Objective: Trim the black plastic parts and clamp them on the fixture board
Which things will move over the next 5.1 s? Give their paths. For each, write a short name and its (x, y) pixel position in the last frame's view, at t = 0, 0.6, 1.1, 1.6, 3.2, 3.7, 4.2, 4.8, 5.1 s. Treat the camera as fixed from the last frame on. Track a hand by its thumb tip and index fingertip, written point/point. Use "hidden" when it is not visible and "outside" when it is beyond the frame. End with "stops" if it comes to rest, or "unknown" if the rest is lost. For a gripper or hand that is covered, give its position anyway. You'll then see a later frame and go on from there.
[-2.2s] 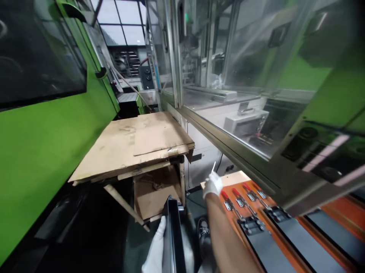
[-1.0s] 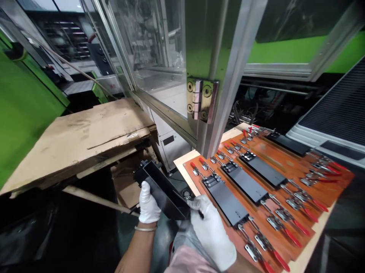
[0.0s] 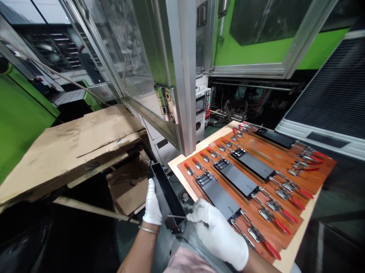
black plastic housing: (167, 197) (171, 201) (180, 212) (181, 221) (142, 213) (171, 217) (176, 211) (180, 211) (177, 210)
thin metal trimming tool: (184, 218) (182, 221) (189, 202) (191, 189) (153, 162) (175, 217) (185, 206) (187, 201) (186, 201)
left hand: (154, 180)/(166, 176) (162, 179)/(172, 185) (171, 183)/(178, 193) (175, 189)/(183, 199) (135, 195)/(139, 200) (165, 190)/(170, 202) (171, 186)/(178, 194) stops
right hand: (199, 217)/(190, 226) (198, 216)/(186, 224) (202, 208)/(190, 211) (202, 194)/(197, 203) (153, 164)/(155, 166) (181, 214)/(177, 221) (193, 206)/(187, 209) (195, 199)/(189, 203) (194, 201)/(188, 206)

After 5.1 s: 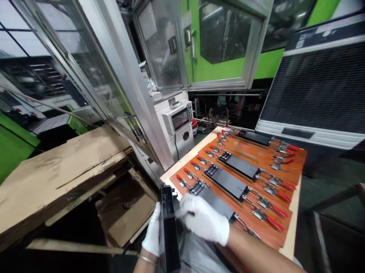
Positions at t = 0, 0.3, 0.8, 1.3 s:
thin metal trimming tool: (176, 215) (176, 204) (176, 208) (177, 195)
right hand: (183, 213)/(177, 220) (184, 204)/(179, 211) (183, 208)/(179, 216) (187, 198)/(181, 202)

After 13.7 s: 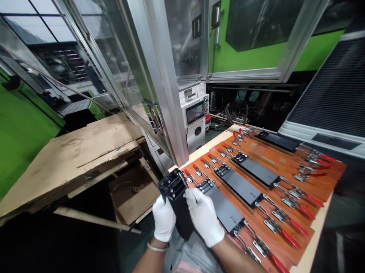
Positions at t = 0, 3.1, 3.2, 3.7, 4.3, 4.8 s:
black plastic housing: (179, 202) hidden (179, 197) (181, 184) (177, 209) (172, 215)
thin metal trimming tool: (186, 187) (176, 195) (192, 189) (192, 184) (193, 195) (190, 211)
right hand: (187, 192)/(184, 205) (182, 199)/(176, 204) (186, 194)/(184, 195) (181, 185)/(183, 187) (182, 205)/(182, 211) (178, 218)/(176, 219)

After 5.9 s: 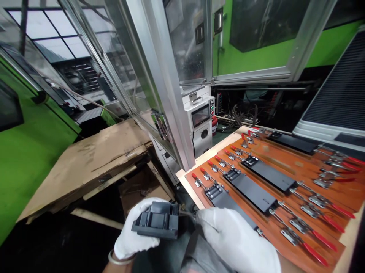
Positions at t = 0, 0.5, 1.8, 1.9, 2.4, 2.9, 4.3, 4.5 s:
black plastic housing: (160, 222) (161, 226) (169, 223) (168, 229) (166, 226) (166, 228) (184, 199) (187, 205)
thin metal trimming tool: (193, 216) (195, 216) (200, 214) (201, 212) (198, 215) (196, 225) (186, 225) hidden
left hand: (158, 246)/(160, 203) (153, 256)/(161, 206) (162, 253)/(170, 206) (159, 256)/(169, 207) stops
right hand: (207, 219)/(210, 233) (208, 224)/(220, 237) (214, 220)/(221, 233) (213, 216)/(220, 230) (211, 222)/(217, 240) (204, 231)/(207, 247) (196, 212)/(194, 217) (192, 222)/(191, 225)

